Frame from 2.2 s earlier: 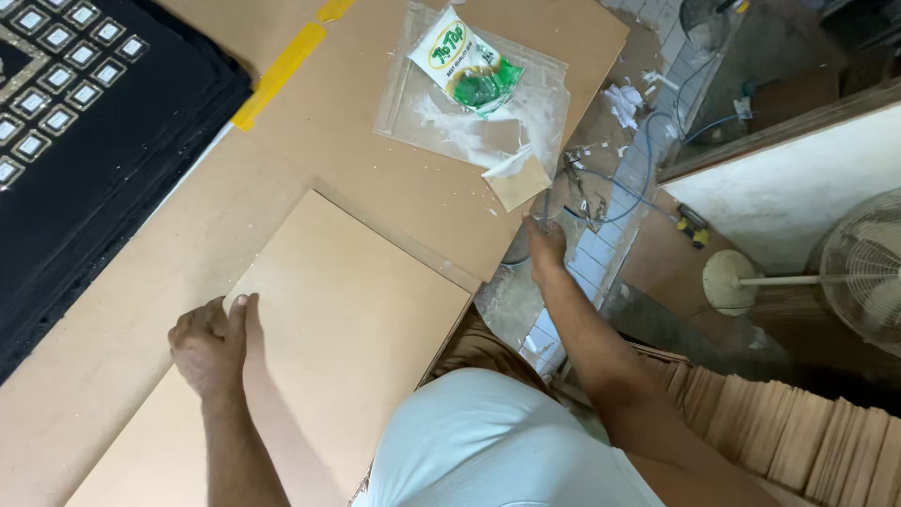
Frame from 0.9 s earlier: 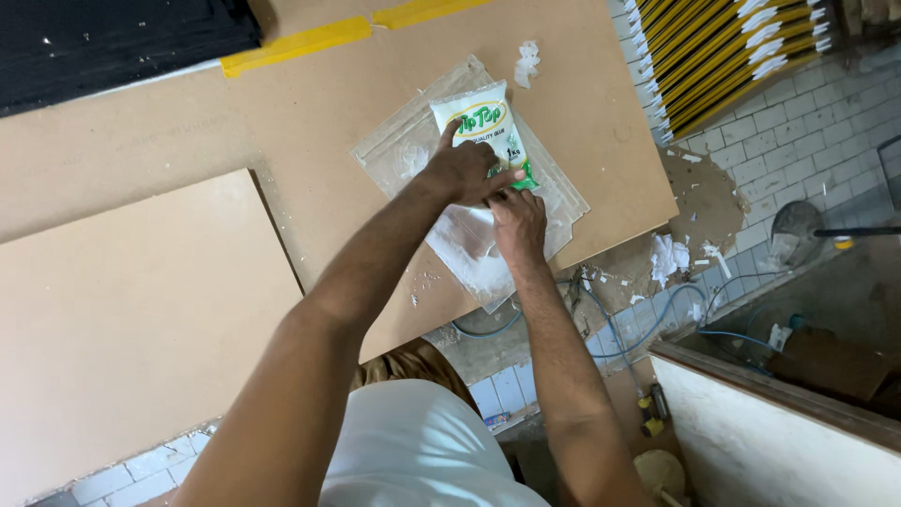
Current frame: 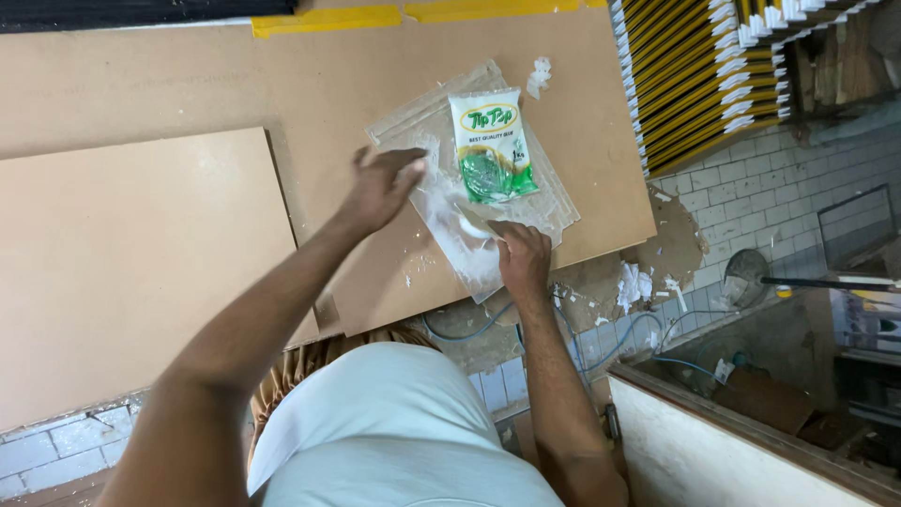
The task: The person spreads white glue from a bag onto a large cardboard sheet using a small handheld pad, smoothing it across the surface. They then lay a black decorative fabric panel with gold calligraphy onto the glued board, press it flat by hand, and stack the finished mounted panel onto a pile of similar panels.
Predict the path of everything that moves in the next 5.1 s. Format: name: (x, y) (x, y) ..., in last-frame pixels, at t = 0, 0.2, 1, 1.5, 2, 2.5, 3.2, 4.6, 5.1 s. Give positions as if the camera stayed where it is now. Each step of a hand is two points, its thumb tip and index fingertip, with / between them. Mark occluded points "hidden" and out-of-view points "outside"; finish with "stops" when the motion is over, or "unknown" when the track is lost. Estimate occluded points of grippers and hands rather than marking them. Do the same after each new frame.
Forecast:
small square glue spreader card: (479, 223) (476, 245) (334, 333) (69, 401) outside outside (0, 421) (116, 340) (65, 325)
left hand: (418, 169)/(421, 159) (228, 225)/(235, 215) outside outside outside outside outside outside outside
right hand: (501, 242)/(494, 222) (504, 262)/(486, 237) (336, 351)/(332, 334) (58, 432)/(63, 430) outside outside outside/(5, 433) (113, 372)/(105, 352) (51, 359)/(75, 337)

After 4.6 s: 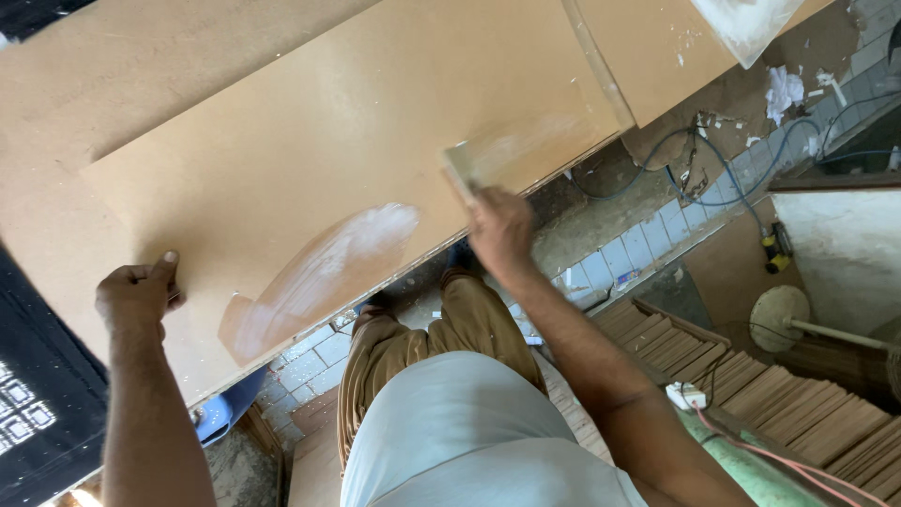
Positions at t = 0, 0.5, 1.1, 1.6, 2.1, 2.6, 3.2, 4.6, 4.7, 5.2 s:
small square glue spreader card: (460, 175) (419, 171) (215, 346) (402, 268) (505, 285) (555, 269) (544, 278) (642, 194) (626, 200) (462, 196)
large rectangular brown board: (359, 155) (359, 155) (359, 155) (359, 155) (359, 155) (356, 178) (351, 176) (292, 20) (303, 40) (326, 74)
left hand: (172, 256)/(162, 273) (179, 252)/(170, 270) (178, 251)/(170, 270) (187, 249)/(157, 268) (154, 249)/(137, 265) (177, 237)/(124, 257) (154, 238)/(131, 257) (414, 257)/(426, 255) (432, 269)/(438, 275) (298, 230)/(273, 179)
right hand: (467, 204)/(466, 180) (427, 198)/(435, 176) (245, 352)/(228, 342) (415, 287)/(414, 275) (511, 305)/(510, 285) (561, 291)/(560, 273) (548, 299)/(551, 279) (655, 214)/(647, 197) (640, 219)/(632, 202) (482, 219)/(467, 196)

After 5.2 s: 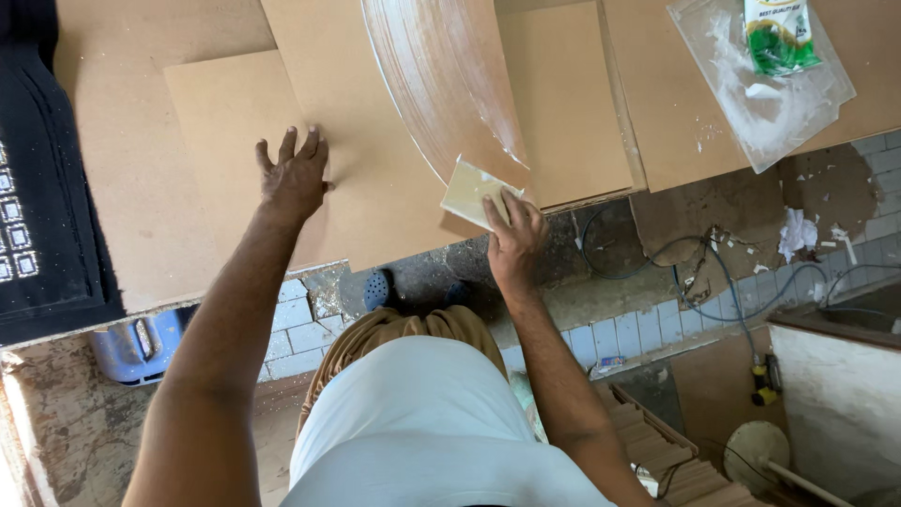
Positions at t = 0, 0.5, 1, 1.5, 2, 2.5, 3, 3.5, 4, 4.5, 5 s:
small square glue spreader card: (480, 194) (521, 203) (487, 170) (349, 250) (506, 275) (676, 360) (650, 185) (617, 154) (613, 137) (610, 159) (565, 136)
large rectangular brown board: (398, 63) (411, 95) (411, 95) (411, 95) (428, 114) (499, 203) (420, 141) (411, 125) (400, 131) stops
left hand: (327, 186)/(323, 135) (337, 194)/(330, 144) (338, 194)/(334, 144) (338, 194)/(332, 144) (365, 209)/(366, 168) (356, 231)/(300, 160) (271, 292)/(212, 232) (272, 284)/(219, 253) (260, 288)/(221, 273) (256, 292)/(218, 279) (256, 294)/(221, 281)
right hand: (492, 222)/(485, 195) (515, 227)/(520, 216) (487, 200)/(492, 195) (368, 276)/(359, 259) (508, 296)/(510, 284) (676, 376)/(676, 370) (658, 201)/(656, 196) (626, 164)/(621, 156) (625, 167)/(627, 153) (617, 190)/(619, 176) (580, 164)/(582, 151)

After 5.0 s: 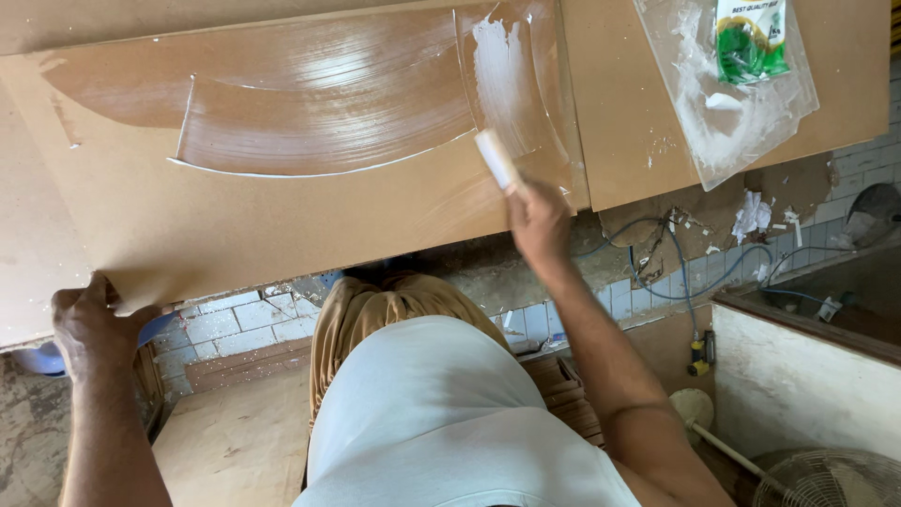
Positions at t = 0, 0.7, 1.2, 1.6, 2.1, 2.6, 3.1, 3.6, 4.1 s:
small square glue spreader card: (498, 161) (544, 43) (364, 202) (443, 63) (352, 141) (330, 221) (261, 254) (293, 241) (308, 202)
left hand: (162, 314)/(117, 304) (168, 309)/(123, 299) (170, 311)/(121, 304) (172, 305)/(122, 293) (169, 306)/(120, 288) (174, 305)/(112, 273) (132, 262)/(103, 256) (111, 222)/(95, 230) (111, 223)/(96, 229)
right hand: (512, 193)/(516, 179) (544, 70)/(543, 55) (388, 225)/(382, 209) (450, 89)/(444, 78) (371, 169)/(363, 154) (357, 249)/(354, 246) (285, 284)/(279, 267) (301, 276)/(296, 257) (315, 235)/(319, 222)

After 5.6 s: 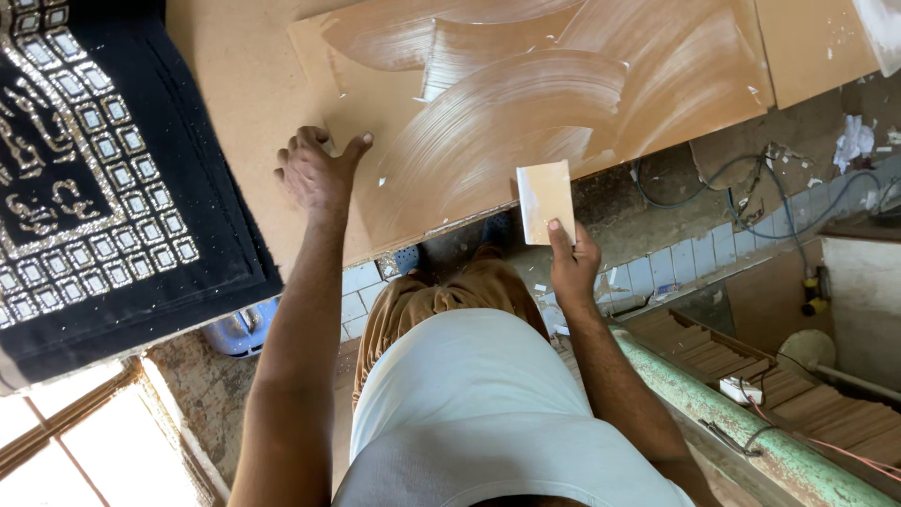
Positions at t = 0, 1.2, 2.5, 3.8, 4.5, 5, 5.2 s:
small square glue spreader card: (546, 203) (822, 174) (802, 131) (801, 148) (610, 166) (648, 166) (518, 204)
large rectangular brown board: (535, 106) (533, 73) (588, 77) (506, 1) (530, 59) (532, 80) (537, 83)
left hand: (369, 144)/(324, 144) (385, 144)/(342, 165) (419, 213)/(417, 242) (583, 191)/(578, 197) (437, 128)/(439, 130) (447, 130)/(447, 132) (447, 129)/(447, 131)
right hand: (554, 224)/(549, 223) (826, 192)/(811, 188) (806, 149)/(800, 139) (807, 168)/(798, 161) (619, 201)/(619, 176) (636, 190)/(641, 179) (534, 235)/(533, 217)

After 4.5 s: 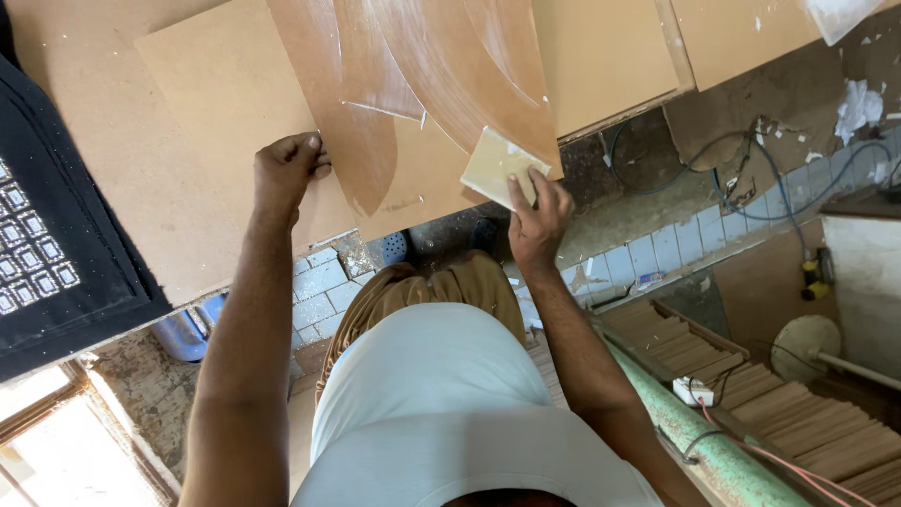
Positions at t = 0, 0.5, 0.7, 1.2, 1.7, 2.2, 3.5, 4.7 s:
small square glue spreader card: (503, 169) (548, 166) (402, 215) (361, 236) (380, 172) (375, 261) (552, 114) (708, 221)
large rectangular brown board: (415, 56) (423, 80) (427, 82) (417, 65) (416, 78) (420, 77) (411, 60) (516, 95)
left hand: (312, 139)/(321, 140) (326, 140)/(332, 141) (326, 140)/(332, 140) (328, 137)/(333, 138) (329, 137)/(333, 139) (329, 137)/(332, 140) (319, 137)/(321, 138) (567, 237)/(558, 248)
right hand: (519, 206)/(510, 180) (538, 193)/(543, 180) (422, 247)/(418, 228) (391, 259)/(381, 241) (402, 188)/(391, 175) (402, 257)/(387, 249) (591, 121)/(579, 111) (712, 244)/(694, 229)

